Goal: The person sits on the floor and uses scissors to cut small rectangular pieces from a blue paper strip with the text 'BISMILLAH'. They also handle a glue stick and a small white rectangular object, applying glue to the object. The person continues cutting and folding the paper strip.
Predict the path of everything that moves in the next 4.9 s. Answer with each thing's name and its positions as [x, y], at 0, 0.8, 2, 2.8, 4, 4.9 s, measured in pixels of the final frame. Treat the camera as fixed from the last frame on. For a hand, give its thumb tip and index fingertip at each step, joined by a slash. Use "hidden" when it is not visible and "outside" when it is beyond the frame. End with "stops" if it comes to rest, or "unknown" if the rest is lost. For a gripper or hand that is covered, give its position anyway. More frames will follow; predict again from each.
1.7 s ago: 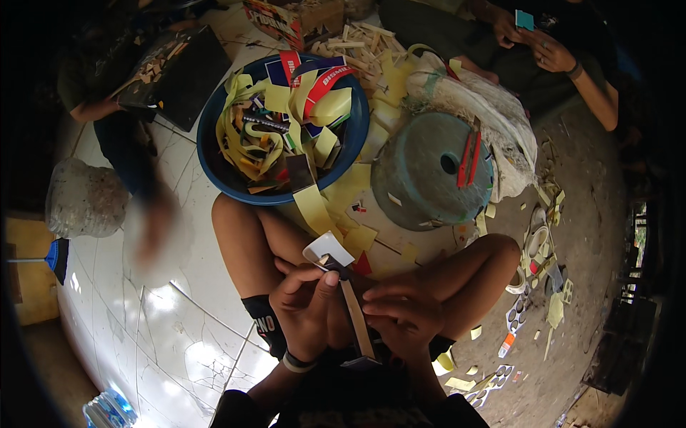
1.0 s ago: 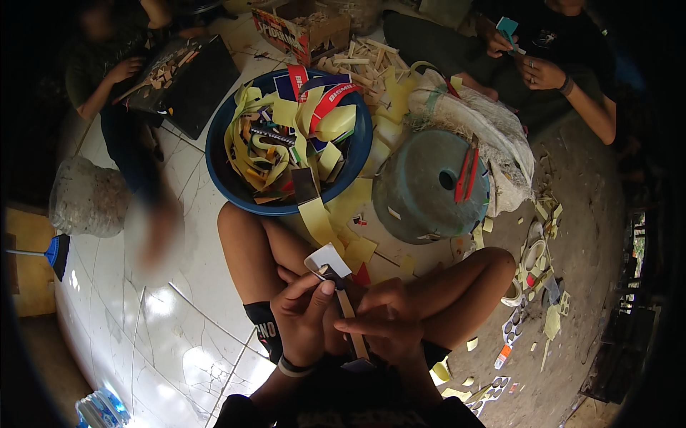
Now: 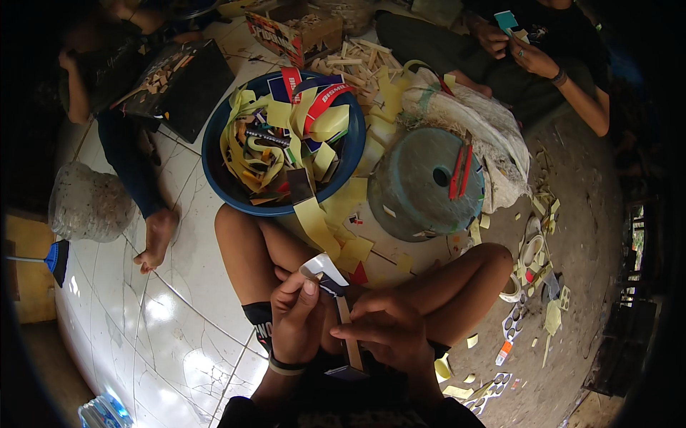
dark blue BISMILLAH-covered wooden piece: [346, 319] [341, 320] [378, 293] [343, 277] [384, 280] [395, 319]
left hand: [307, 284]/[324, 267] [303, 276]/[310, 266] [342, 314]/[342, 306] [295, 295]/[309, 289] [337, 290]/[336, 295] [341, 303]/[341, 310]
right hand: [351, 333]/[336, 329] [352, 332]/[331, 328] [392, 298]/[370, 286] [335, 292]/[321, 288] [388, 275]/[371, 281] [378, 321]/[367, 331]

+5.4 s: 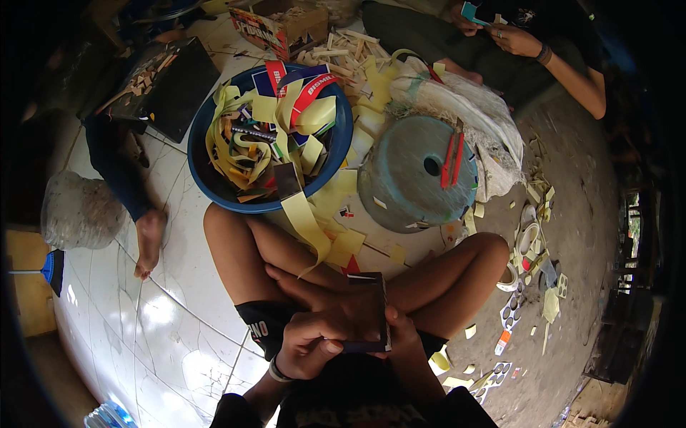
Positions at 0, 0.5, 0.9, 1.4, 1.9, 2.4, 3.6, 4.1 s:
dark blue BISMILLAH-covered wooden piece: [382, 316] [385, 299] [350, 283] [278, 246] [294, 265] [308, 309] [334, 334] [312, 315]
pink-handled scissors: hidden [379, 342] [379, 342] [381, 340] [380, 340] [398, 315] [370, 311] [380, 307]
left hand: [340, 344]/[341, 341] [330, 301]/[331, 273] [340, 303]/[335, 278] [293, 259]/[282, 236] [308, 267]/[297, 252] [328, 283]/[323, 272] [345, 302]/[341, 288] [331, 292]/[324, 282]
right hand: [397, 306]/[368, 342] [365, 298]/[367, 305] [358, 304]/[363, 303] [387, 355]/[397, 333] [388, 363]/[394, 329] [375, 350]/[385, 321] [351, 340]/[358, 316] [374, 326]/[384, 284]

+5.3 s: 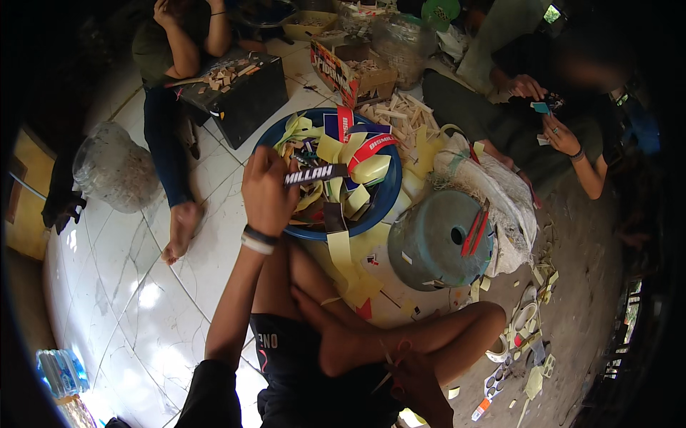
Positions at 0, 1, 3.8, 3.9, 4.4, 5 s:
dark blue BISMILLAH-covered wooden piece: [308, 174] [294, 167] stops
left hand: [296, 178]/[284, 170] [297, 241]/[296, 236] [295, 223]/[284, 211] [295, 224]/[285, 210] [298, 227]/[294, 213] [303, 227]/[299, 214]
right hand: [393, 387]/[388, 366] [359, 265]/[372, 242] [413, 152]/[409, 148] [412, 158]/[408, 152] [367, 159]/[369, 147] [378, 174]/[378, 164]

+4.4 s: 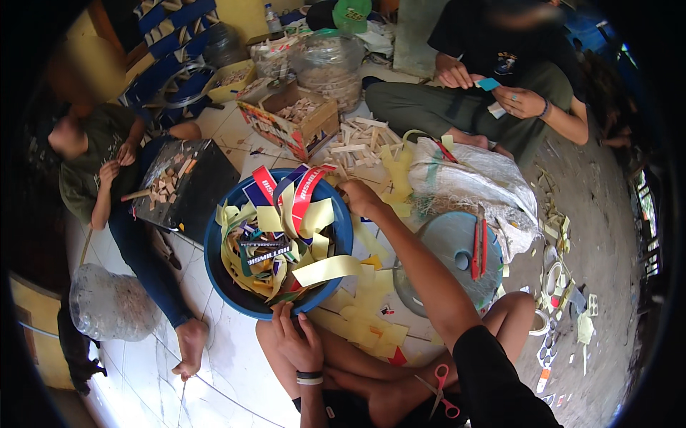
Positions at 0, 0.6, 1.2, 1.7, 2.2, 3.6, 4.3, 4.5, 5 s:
bare U-shaped wooden piece with black print: hidden hidden [343, 185] [429, 258] [453, 314] [466, 348] [439, 357] [441, 362] [439, 369]
small white glue bottle: hidden hidden hidden hidden hidden [480, 263] [526, 301] [510, 335] [499, 349]
left hand: [301, 316]/[291, 304] [305, 314]/[296, 302] [303, 317]/[292, 299] [343, 340]/[340, 323] [428, 297]/[440, 286] [440, 319]/[458, 336] [420, 333]/[442, 324] [422, 338]/[447, 327] [418, 345]/[445, 333]
right hand: [340, 206]/[338, 193] [357, 215]/[353, 205] [363, 195]/[358, 191] [468, 273]/[466, 263] [474, 337]/[475, 328] [472, 265]/[483, 258] [520, 308]/[524, 290] [507, 342]/[518, 325] [496, 351]/[505, 342]

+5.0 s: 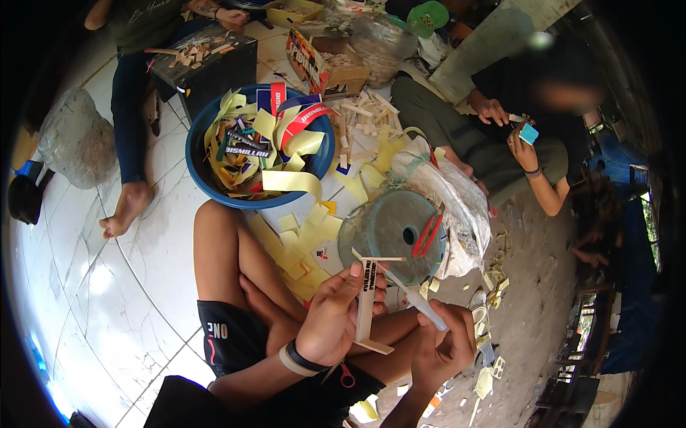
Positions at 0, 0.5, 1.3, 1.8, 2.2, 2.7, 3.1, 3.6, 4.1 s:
bare U-shaped wooden piece with black print: [366, 302] [364, 301] [359, 297] [327, 270] [333, 277] [333, 275] [350, 291] [355, 299] [350, 288]
small white glue bottle: [426, 309] [422, 309] [426, 305] [405, 330] [393, 331] [403, 333] [421, 318] [413, 316] [477, 293]
left hand: [356, 265]/[382, 269] [352, 262]/[379, 267] [345, 259]/[376, 262] [309, 236]/[348, 238] [323, 249]/[359, 244] [317, 244]/[352, 245] [337, 254]/[369, 260] [342, 263]/[372, 266] [339, 253]/[365, 255]
right hand: [421, 312]/[434, 303] [414, 310]/[428, 300] [421, 311]/[436, 300] [404, 334]/[410, 325] [400, 336]/[400, 325] [403, 336]/[410, 326] [414, 323]/[430, 315] [411, 320]/[422, 313] [472, 297]/[481, 293]

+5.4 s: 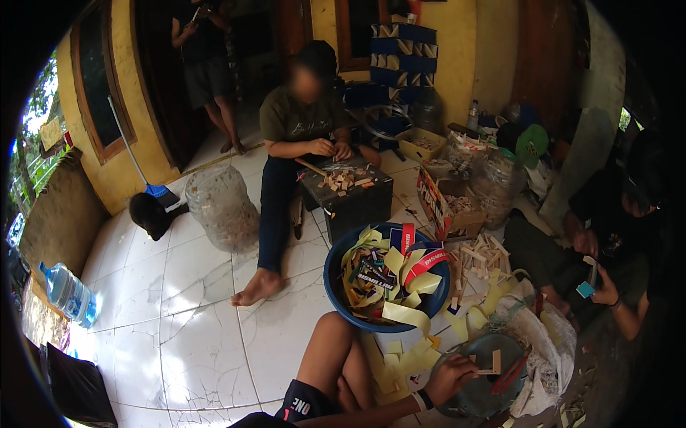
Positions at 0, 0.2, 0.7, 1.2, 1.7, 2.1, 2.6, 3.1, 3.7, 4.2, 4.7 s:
bare U-shaped wooden piece with black print: [486, 370] [486, 371] [486, 369] [482, 369] [488, 366] [489, 363] [488, 364] [487, 366] [481, 368] [461, 362] [452, 358]
red utility knife: [509, 374] [509, 374] [514, 373] [515, 366] hidden hidden hidden hidden [491, 404] [463, 408] [459, 393]
left hand: [474, 376]/[476, 369] [471, 376]/[473, 371] [471, 374]/[473, 368] [469, 374]/[469, 369] [472, 369]/[471, 369] [475, 355]/[474, 355] [473, 368]/[472, 363] [473, 372]/[472, 368] [469, 375]/[467, 370] [455, 375]/[456, 373] [451, 372]/[454, 369]
right hand: [507, 407]/[510, 406] [510, 413]/[515, 413] [508, 375]/[528, 366] [511, 367]/[525, 353] [504, 370]/[524, 354] [505, 370]/[522, 355] [508, 370]/[523, 352] [507, 371]/[522, 354] [475, 407]/[497, 391] [431, 427]/[465, 405] [424, 414]/[461, 391]

